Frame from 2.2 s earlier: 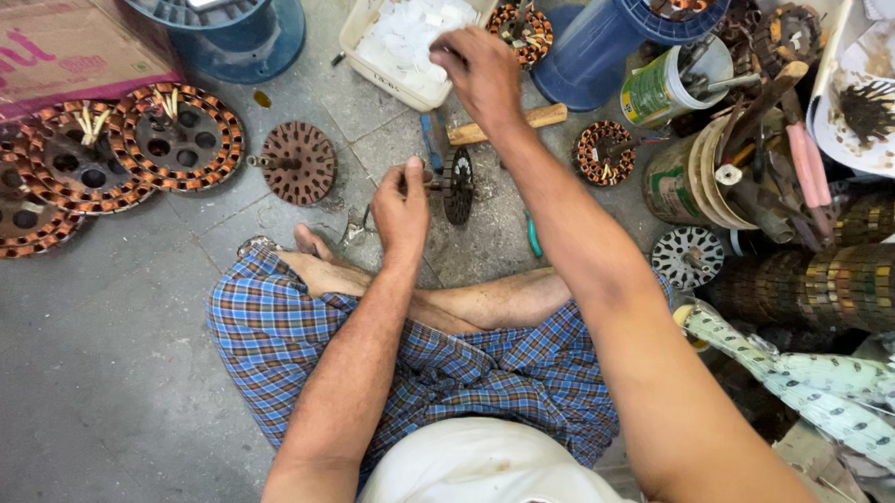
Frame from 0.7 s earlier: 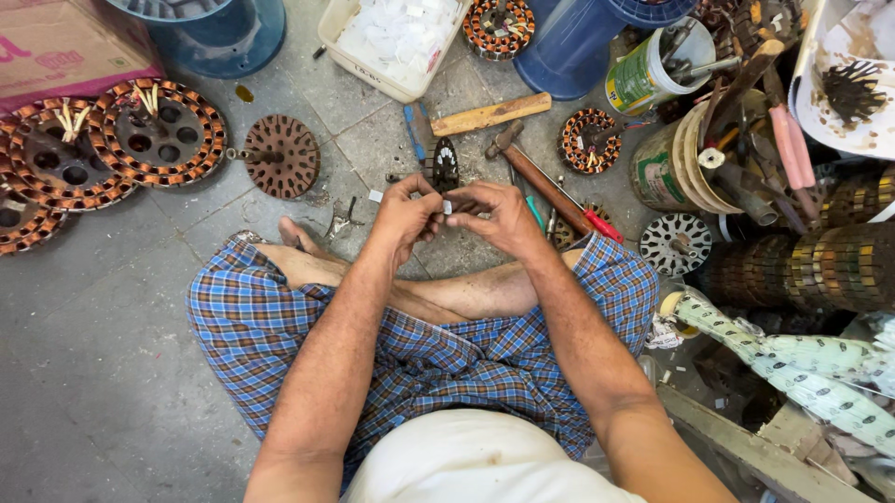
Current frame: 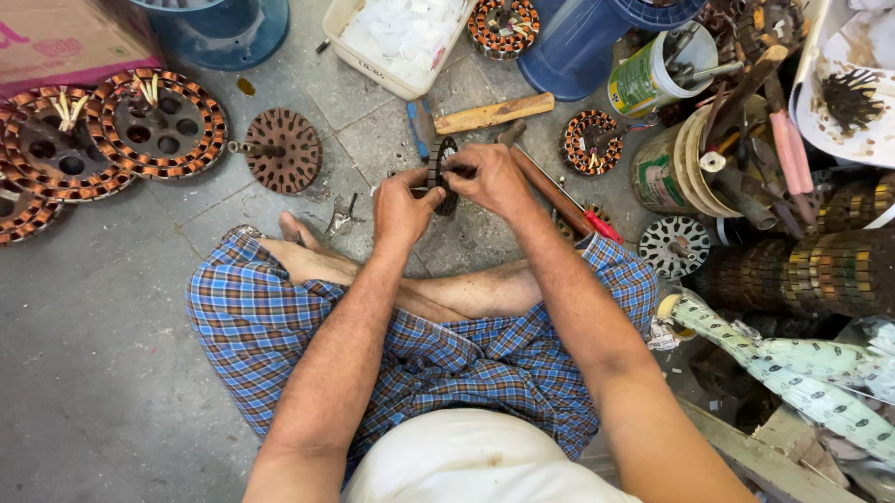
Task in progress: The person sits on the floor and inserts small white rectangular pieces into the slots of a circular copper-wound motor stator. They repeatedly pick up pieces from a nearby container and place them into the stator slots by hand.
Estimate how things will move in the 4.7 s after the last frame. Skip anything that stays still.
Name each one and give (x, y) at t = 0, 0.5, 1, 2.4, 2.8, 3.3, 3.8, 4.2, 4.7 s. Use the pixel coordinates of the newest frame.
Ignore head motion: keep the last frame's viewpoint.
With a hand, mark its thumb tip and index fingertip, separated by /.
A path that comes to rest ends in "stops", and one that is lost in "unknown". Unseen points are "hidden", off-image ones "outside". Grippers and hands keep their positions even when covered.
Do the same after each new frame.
small white insulation piece: hidden hidden hidden hidden hidden (454, 183) (457, 214) (458, 189) (448, 176)
left hand: (442, 191)/(431, 172) (442, 192)/(432, 172) (442, 192)/(431, 171) (435, 186)/(424, 163) (438, 181)/(424, 165) (438, 189)/(440, 184) (452, 212)/(448, 211) (448, 188)/(424, 183) (442, 195)/(433, 175)
right hand: (449, 176)/(449, 163) (448, 179)/(446, 167) (447, 178)/(450, 166) (405, 69)/(392, 51) (392, 40)/(388, 32) (459, 186)/(462, 171) (459, 214)/(459, 203) (461, 198)/(464, 183) (450, 177)/(452, 167)

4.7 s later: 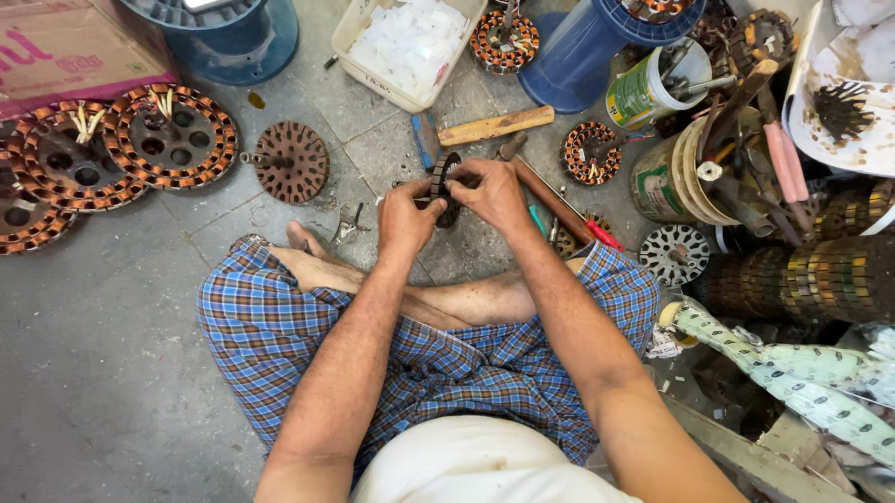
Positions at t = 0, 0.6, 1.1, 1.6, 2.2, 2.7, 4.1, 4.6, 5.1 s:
small white insulation piece: hidden hidden hidden hidden hidden hidden (437, 78) (456, 212) (453, 232)
left hand: (444, 202)/(435, 182) (441, 201)/(430, 178) (440, 201)/(429, 181) (439, 200)/(426, 179) (441, 202)/(425, 177) (443, 208)/(422, 185) (439, 191)/(427, 192) (451, 219)/(448, 210) (448, 231)/(445, 227)
right hand: (451, 184)/(454, 174) (453, 185)/(455, 171) (447, 186)/(450, 175) (447, 181)/(449, 170) (445, 190)/(443, 177) (454, 137)/(449, 124) (439, 93)/(442, 77) (461, 222)/(457, 210) (457, 238)/(458, 228)

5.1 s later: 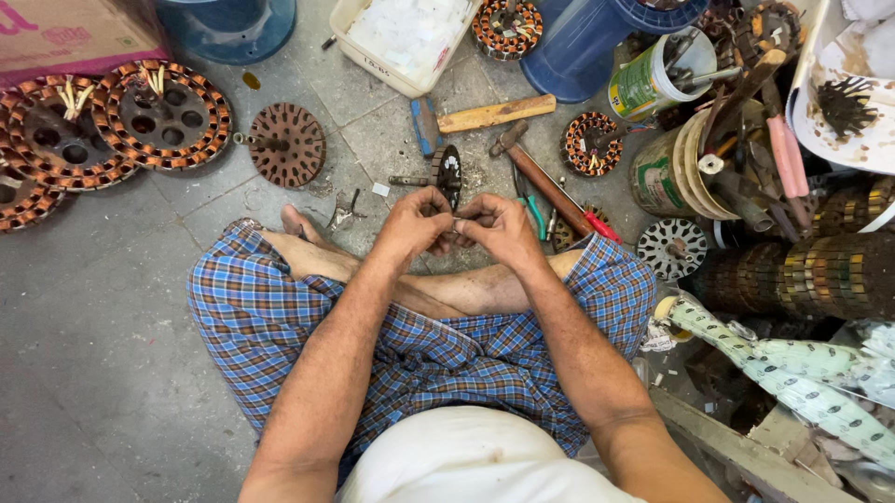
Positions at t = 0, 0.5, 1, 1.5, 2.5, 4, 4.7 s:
small white insulation piece: (454, 219) (452, 177) (450, 179) (447, 181) hidden hidden hidden
left hand: (450, 219)/(447, 215) (443, 193)/(417, 172) (442, 198)/(431, 179) (443, 197)/(430, 175) (441, 196)/(427, 176) (438, 175)/(420, 160) (459, 194)/(461, 190)
right hand: (459, 225)/(460, 216) (456, 185)/(460, 170) (451, 179)/(453, 168) (452, 183)/(455, 175) (448, 185)/(448, 174) (405, 34)/(408, 27) (478, 197)/(477, 181)

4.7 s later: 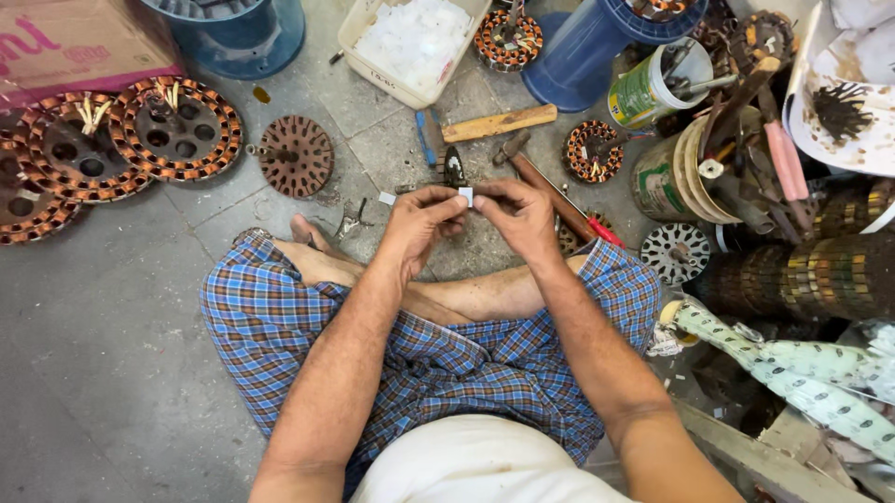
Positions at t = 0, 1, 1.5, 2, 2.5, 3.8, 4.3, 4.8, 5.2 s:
dark slotted stator with shaft: (453, 176) (450, 181) (447, 184) (446, 185) (444, 187) (438, 172) (437, 166) (450, 173) (450, 173)
small white insulation piece: (466, 196) (456, 176) (453, 178) (449, 179) hidden hidden hidden hidden hidden
small white insulation piece: hidden hidden hidden hidden hidden hidden hidden (435, 63) (460, 195)
left hand: (460, 200)/(462, 196) (447, 191)/(422, 166) (448, 202)/(436, 179) (448, 202)/(435, 180) (446, 203)/(431, 180) (442, 199)/(426, 170) (434, 180)/(425, 169) (420, 180)/(422, 174) (458, 196)/(455, 192)
right hand: (478, 202)/(478, 187) (458, 183)/(463, 168) (451, 181)/(454, 172) (451, 186)/(456, 166) (451, 184)/(454, 172) (442, 91)/(437, 72) (396, 70)/(400, 56) (439, 69)/(441, 54) (468, 196)/(470, 189)

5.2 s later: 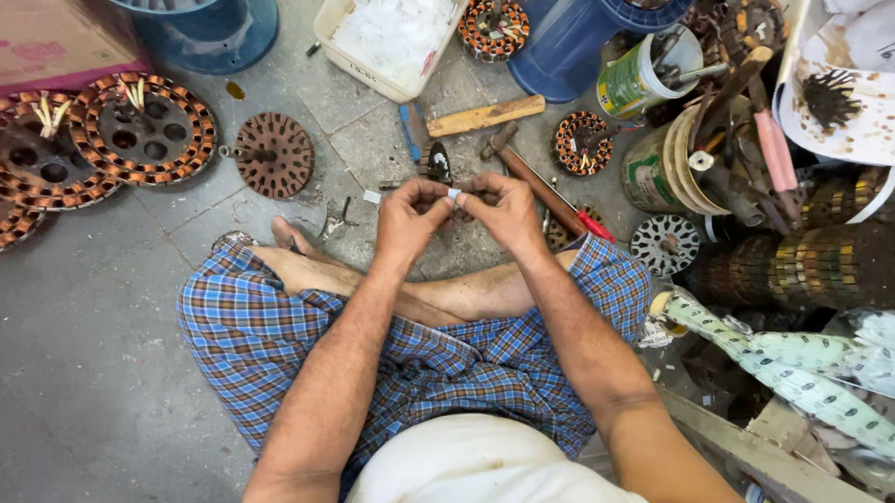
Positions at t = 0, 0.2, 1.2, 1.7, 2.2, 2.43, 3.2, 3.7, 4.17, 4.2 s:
dark slotted stator with shaft: (439, 170) (439, 170) (441, 192) (438, 192) (438, 190) (437, 191) (437, 187) (437, 172) stops
small white insulation piece: (453, 196) (460, 214) hidden hidden hidden hidden hidden hidden hidden hidden
left hand: (450, 197)/(447, 193) (455, 212)/(452, 209) (434, 198)/(422, 181) (432, 199)/(426, 184) (432, 198)/(425, 182) (432, 196)/(426, 181) (439, 199)/(423, 186) (431, 195)/(420, 178) (435, 195)/(416, 172) (434, 194)/(416, 171)
right hand: (461, 197)/(462, 190) (462, 214)/(462, 208) (447, 189)/(448, 177) (443, 186)/(448, 174) (444, 189)/(447, 178) (442, 188)/(445, 178) (447, 163)/(442, 148) (391, 63)/(382, 42) (409, 45)/(401, 26) (415, 50)/(407, 28)

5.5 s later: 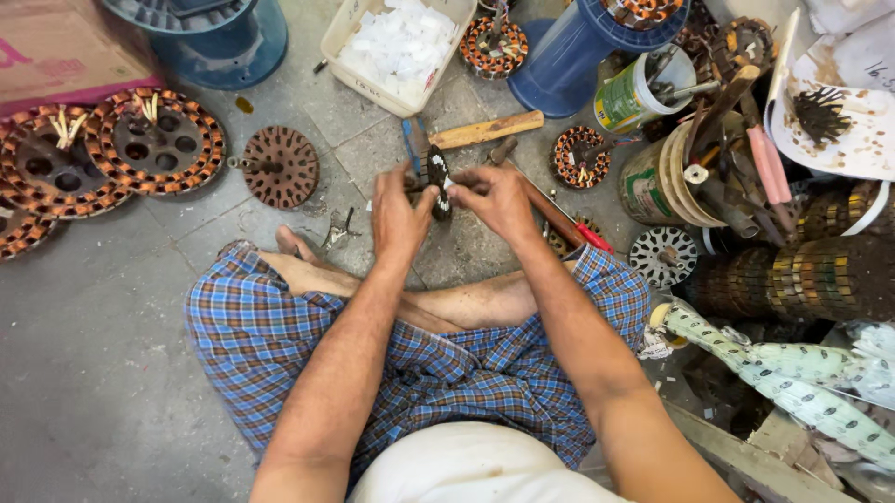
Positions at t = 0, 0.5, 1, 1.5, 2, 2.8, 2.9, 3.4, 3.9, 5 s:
small white insulation piece: hidden hidden hidden hidden hidden hidden hidden (423, 66) (450, 192) (427, 169)
left hand: (433, 189)/(408, 166) (432, 211)/(421, 190) (429, 213)/(418, 186) (431, 213)/(419, 186) (433, 211)/(421, 186) (436, 199)/(423, 187) (436, 197)/(423, 183) (437, 200)/(421, 189) (450, 199)/(448, 196) (428, 178)/(425, 170)
right hand: (451, 190)/(454, 177) (442, 190)/(444, 178) (444, 193)/(445, 172) (443, 196)/(445, 185) (442, 206)/(444, 192) (405, 81)/(392, 58) (400, 86)/(394, 77) (431, 69)/(433, 58) (462, 194)/(461, 182) (445, 91)/(450, 42)

